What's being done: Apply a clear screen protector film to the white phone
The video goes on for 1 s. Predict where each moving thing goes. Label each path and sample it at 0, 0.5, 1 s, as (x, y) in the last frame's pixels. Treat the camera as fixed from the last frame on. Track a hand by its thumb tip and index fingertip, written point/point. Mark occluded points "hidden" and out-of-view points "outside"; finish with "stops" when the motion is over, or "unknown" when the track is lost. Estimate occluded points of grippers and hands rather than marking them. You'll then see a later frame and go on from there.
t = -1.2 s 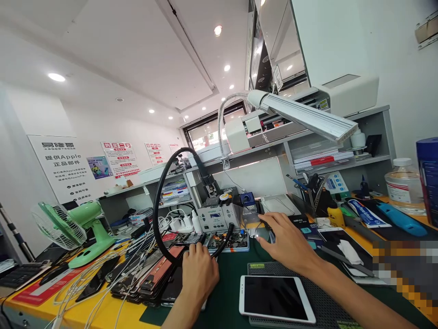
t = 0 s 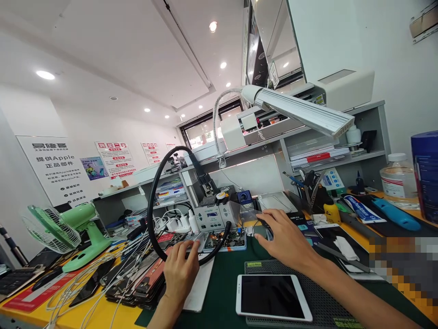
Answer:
left hand: (192, 248)/(198, 242) (209, 253)/(214, 247) (219, 258)/(216, 252)

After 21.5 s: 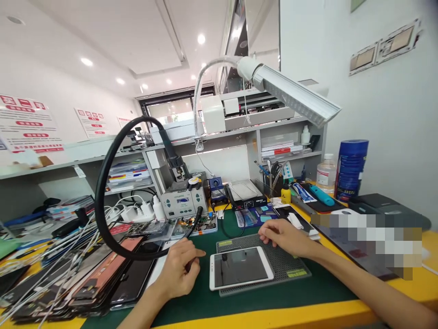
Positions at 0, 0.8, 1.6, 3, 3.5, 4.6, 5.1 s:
left hand: (198, 258)/(206, 259) (207, 266)/(214, 266) (222, 244)/(220, 252) (202, 269)/(200, 276) (199, 275)/(200, 286) (210, 256)/(207, 267) (209, 260)/(208, 263)
right hand: (260, 229)/(261, 239) (258, 232)/(257, 230) (261, 221)/(261, 232) (254, 218)/(263, 236) (249, 212)/(258, 231) (249, 216)/(260, 236) (250, 217)/(259, 237)

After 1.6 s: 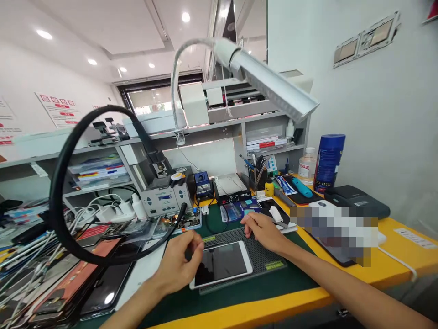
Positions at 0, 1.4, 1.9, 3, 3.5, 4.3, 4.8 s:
left hand: (202, 243)/(199, 252) (177, 272)/(175, 280) (174, 279)/(176, 289) (187, 257)/(185, 269) (187, 261)/(187, 264) (188, 254)/(191, 258) (188, 257)/(192, 257)
right hand: (243, 217)/(243, 227) (237, 213)/(245, 230) (232, 208)/(240, 225) (233, 212)/(242, 231) stops

